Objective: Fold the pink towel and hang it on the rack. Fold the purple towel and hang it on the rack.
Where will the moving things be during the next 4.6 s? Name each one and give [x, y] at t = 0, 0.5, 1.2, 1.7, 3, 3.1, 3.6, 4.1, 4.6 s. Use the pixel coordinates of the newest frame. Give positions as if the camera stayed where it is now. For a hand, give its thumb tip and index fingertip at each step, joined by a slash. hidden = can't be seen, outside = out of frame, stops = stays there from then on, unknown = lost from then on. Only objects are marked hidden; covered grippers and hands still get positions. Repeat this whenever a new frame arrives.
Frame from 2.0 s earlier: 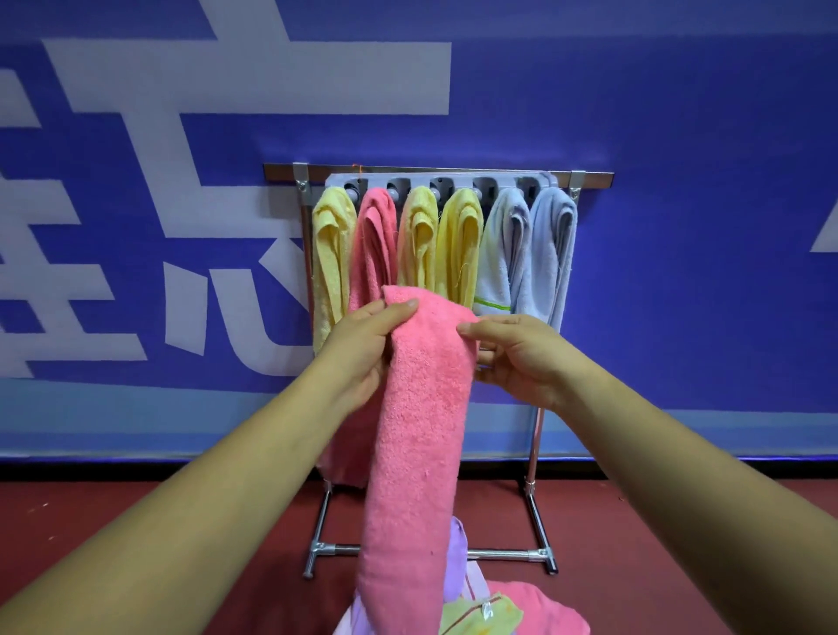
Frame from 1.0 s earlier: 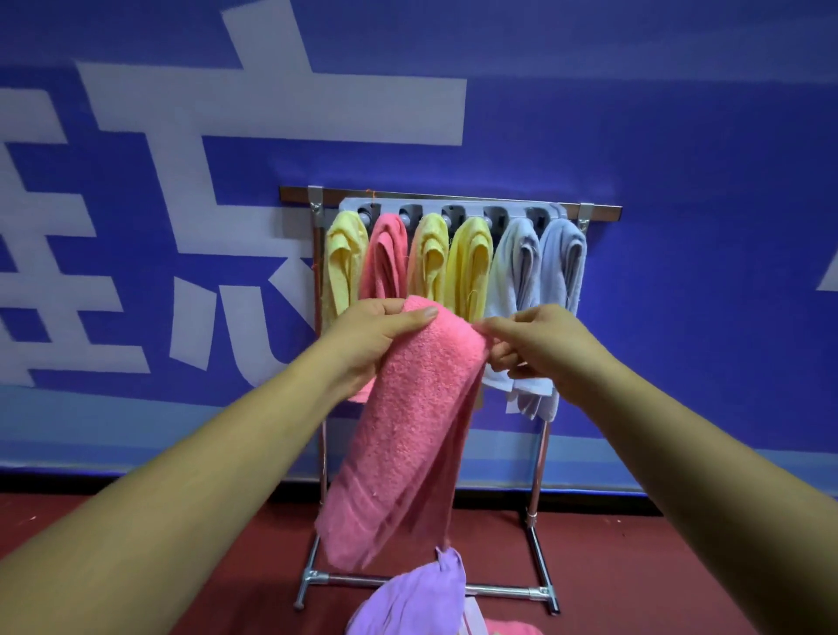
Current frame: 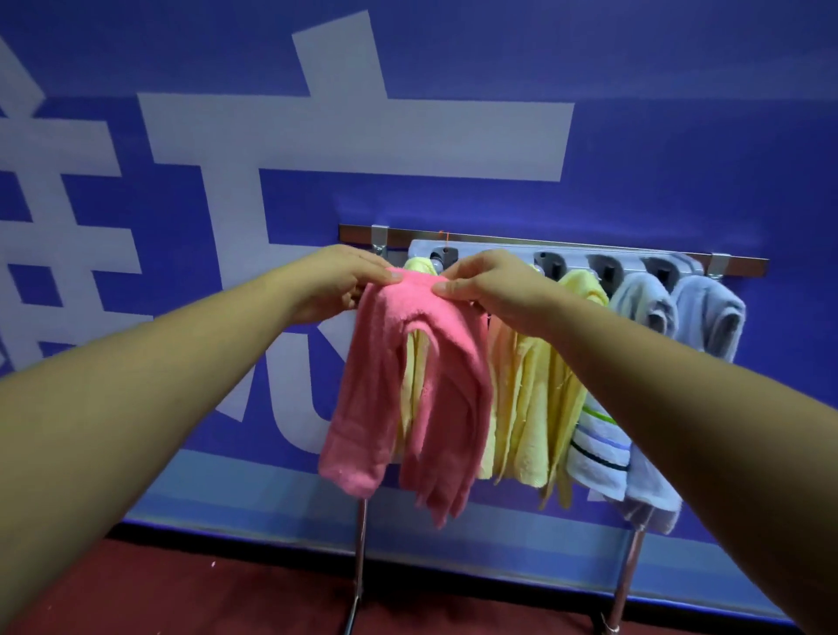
pink towel: [386, 360] [427, 338] [418, 353] [432, 365] hidden hidden [443, 447] stops
left hand: [398, 281]/[404, 285] [400, 281]/[401, 283] [405, 276]/[414, 291] [378, 435]/[369, 444] outside outside outside [461, 607]/[459, 624] outside
right hand: [433, 292]/[437, 298] [449, 260]/[441, 260] [428, 279]/[421, 280] [465, 467]/[467, 464] outside outside outside outside outside

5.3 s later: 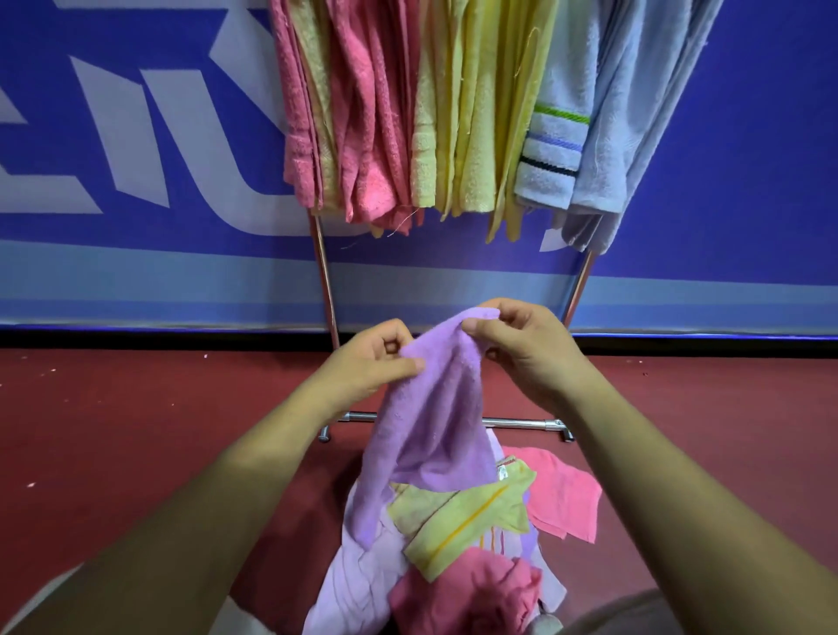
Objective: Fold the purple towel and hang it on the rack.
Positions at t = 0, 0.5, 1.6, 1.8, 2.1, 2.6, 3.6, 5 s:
purple towel: [429, 419] [399, 433] [385, 410] [396, 409] [418, 423] [410, 420] [410, 418] [464, 219]
left hand: [428, 368]/[411, 356] [395, 313]/[400, 324] [355, 312]/[362, 296] [367, 335]/[382, 335] [431, 399]/[425, 337] [411, 358]/[406, 352] [408, 345]/[413, 344] [377, 95]/[380, 92]
right hand: [463, 328]/[462, 331] [428, 388]/[443, 388] [443, 353]/[443, 336] [451, 343]/[436, 322] [442, 345]/[443, 338] [445, 336]/[452, 338] [448, 359]/[457, 360] [554, 97]/[574, 106]

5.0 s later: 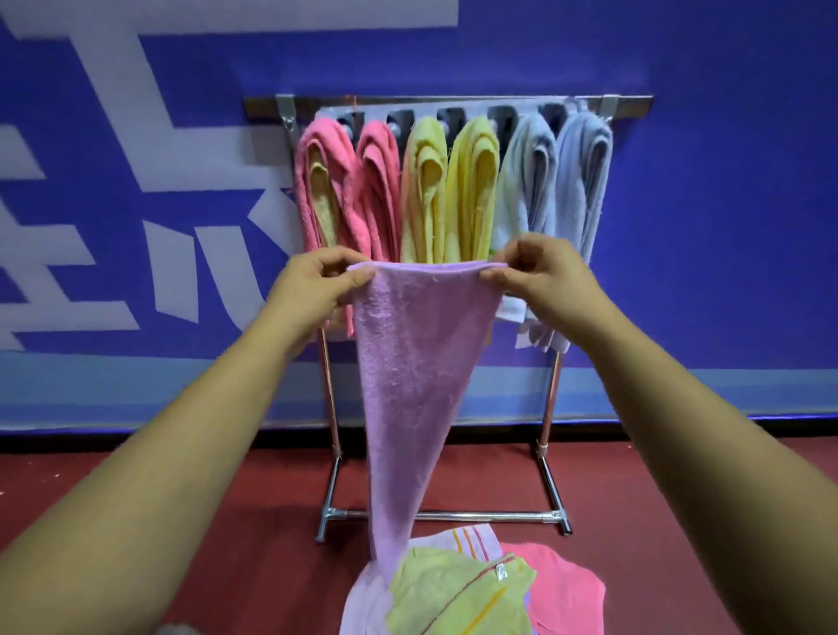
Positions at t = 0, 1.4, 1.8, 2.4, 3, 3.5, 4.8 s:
purple towel: [412, 380] [482, 373] [446, 369] [444, 380] [466, 364] [449, 373] [461, 385]
left hand: [370, 271]/[372, 270] [462, 212]/[468, 209] [500, 192]/[482, 204] [468, 202]/[444, 225] [451, 209]/[448, 191] [461, 183]/[451, 193] [445, 269]/[458, 277]
right hand: [484, 272]/[497, 277] [526, 197]/[523, 197] [494, 182]/[508, 165] [474, 201]/[469, 202] [499, 193]/[516, 201] [473, 232]/[457, 233] [471, 280]/[468, 280]

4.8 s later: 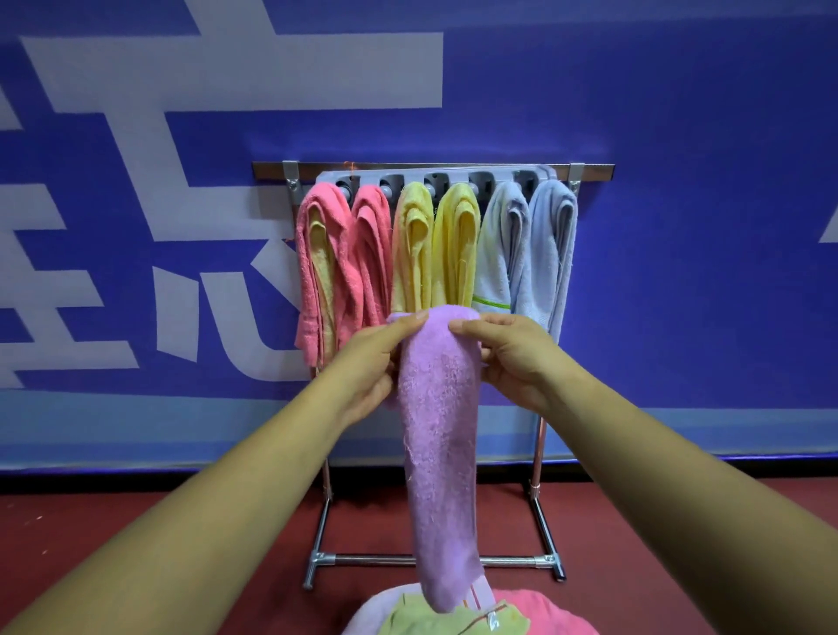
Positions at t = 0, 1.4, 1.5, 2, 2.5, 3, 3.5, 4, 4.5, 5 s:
purple towel: [440, 426] [453, 452] [454, 451] [439, 419] [423, 413] [398, 330] [357, 290] [368, 303] [375, 311] [379, 309]
left hand: [426, 320]/[438, 327] [437, 359]/[446, 350] [441, 365]/[450, 355] [452, 336]/[463, 335] [428, 319]/[422, 327] [382, 247]/[391, 257] [346, 182]/[352, 180] [362, 184]/[352, 184] [366, 205]/[374, 200] [375, 233]/[376, 219]
right hand: [448, 330]/[447, 330] [460, 354]/[464, 337] [465, 354]/[470, 338] [455, 317]/[437, 292] [423, 293]/[445, 302] [413, 246]/[426, 253] [371, 186]/[386, 192] [382, 187]/[389, 187] [385, 214]/[382, 223] [384, 244]/[375, 231]

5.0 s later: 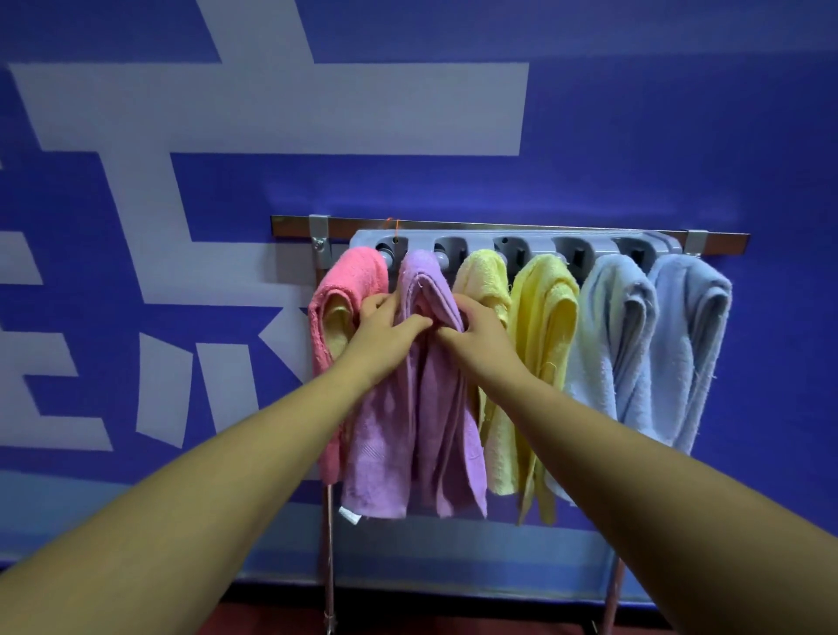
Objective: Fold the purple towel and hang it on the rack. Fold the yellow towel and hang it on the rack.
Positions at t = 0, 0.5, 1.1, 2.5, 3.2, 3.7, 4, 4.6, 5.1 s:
purple towel: [412, 393] [419, 394] [416, 394] [431, 461] stops
left hand: [426, 316]/[428, 296] [405, 352]/[408, 329] [408, 405]/[395, 349] outside outside outside outside outside outside
right hand: [439, 333]/[425, 313] [445, 346]/[448, 316] [437, 399]/[438, 347] outside outside outside outside outside outside

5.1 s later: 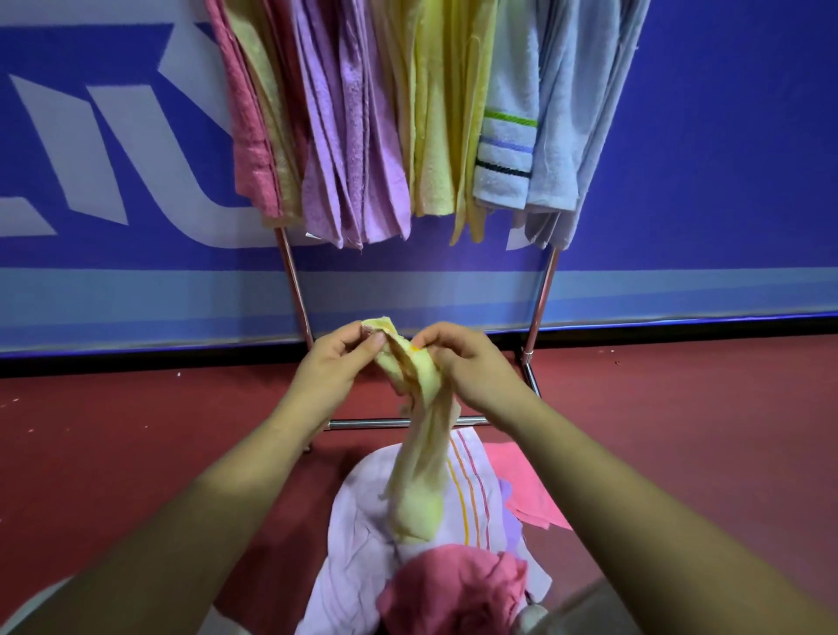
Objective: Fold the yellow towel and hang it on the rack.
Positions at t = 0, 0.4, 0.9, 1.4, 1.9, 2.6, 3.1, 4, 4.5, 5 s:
yellow towel with red and orange stripes: [422, 426] [405, 427] [404, 407] [412, 403] [414, 399] [413, 400] [390, 426] [396, 410] [391, 350] [427, 223]
left hand: [385, 337]/[396, 336] [381, 331]/[384, 343] [387, 330]/[380, 318] [396, 344]/[402, 349] [375, 388]/[356, 388] [377, 338]/[390, 321] [379, 332]/[382, 337] [347, 337]/[336, 347] [334, 200]/[333, 206] outside
right hand: [435, 355]/[412, 351] [401, 364]/[413, 365] [403, 329]/[405, 337] [435, 306]/[432, 319] [470, 276]/[464, 287] [467, 289]/[462, 298] [434, 327]/[420, 332] [442, 318]/[444, 321] [468, 191]/[467, 197] outside

